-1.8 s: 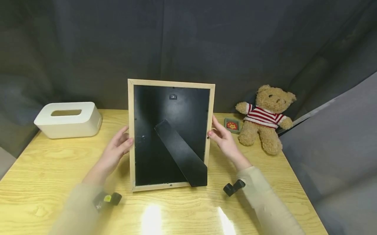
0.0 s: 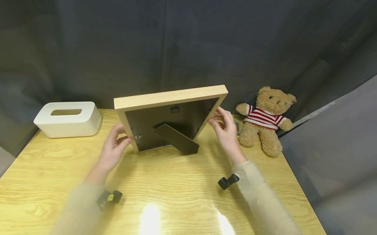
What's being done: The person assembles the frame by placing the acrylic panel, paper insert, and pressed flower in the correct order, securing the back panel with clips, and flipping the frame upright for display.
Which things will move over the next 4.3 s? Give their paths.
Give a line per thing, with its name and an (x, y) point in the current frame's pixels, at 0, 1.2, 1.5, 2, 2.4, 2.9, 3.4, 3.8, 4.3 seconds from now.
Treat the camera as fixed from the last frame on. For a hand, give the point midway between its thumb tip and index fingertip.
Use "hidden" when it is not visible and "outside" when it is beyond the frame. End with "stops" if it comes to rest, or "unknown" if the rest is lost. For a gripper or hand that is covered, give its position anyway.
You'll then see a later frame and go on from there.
wooden picture frame with pressed flower: (170, 121) (179, 131) (184, 130) (180, 131) (176, 131) (178, 134) (173, 134) (176, 130) (180, 127)
left hand: (139, 132) (144, 144) (148, 148) (161, 157) (169, 157) (187, 160) (200, 156) (212, 151) (171, 119)
right hand: (217, 115) (202, 161) (212, 133) (211, 118) (208, 130) (220, 130) (229, 116) (229, 100) (226, 87)

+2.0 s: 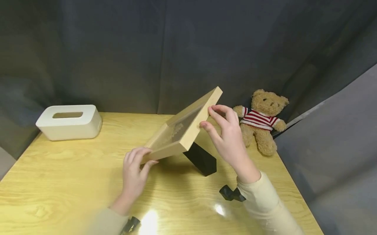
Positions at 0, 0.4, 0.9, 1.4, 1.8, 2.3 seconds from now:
wooden picture frame with pressed flower: (180, 129) (176, 129) (178, 132) (174, 132) (176, 129) (179, 127)
left hand: (161, 155) (169, 155) (186, 158) (199, 154) (211, 149) (171, 118)
right hand: (210, 116) (207, 127) (218, 127) (226, 115) (226, 101) (223, 89)

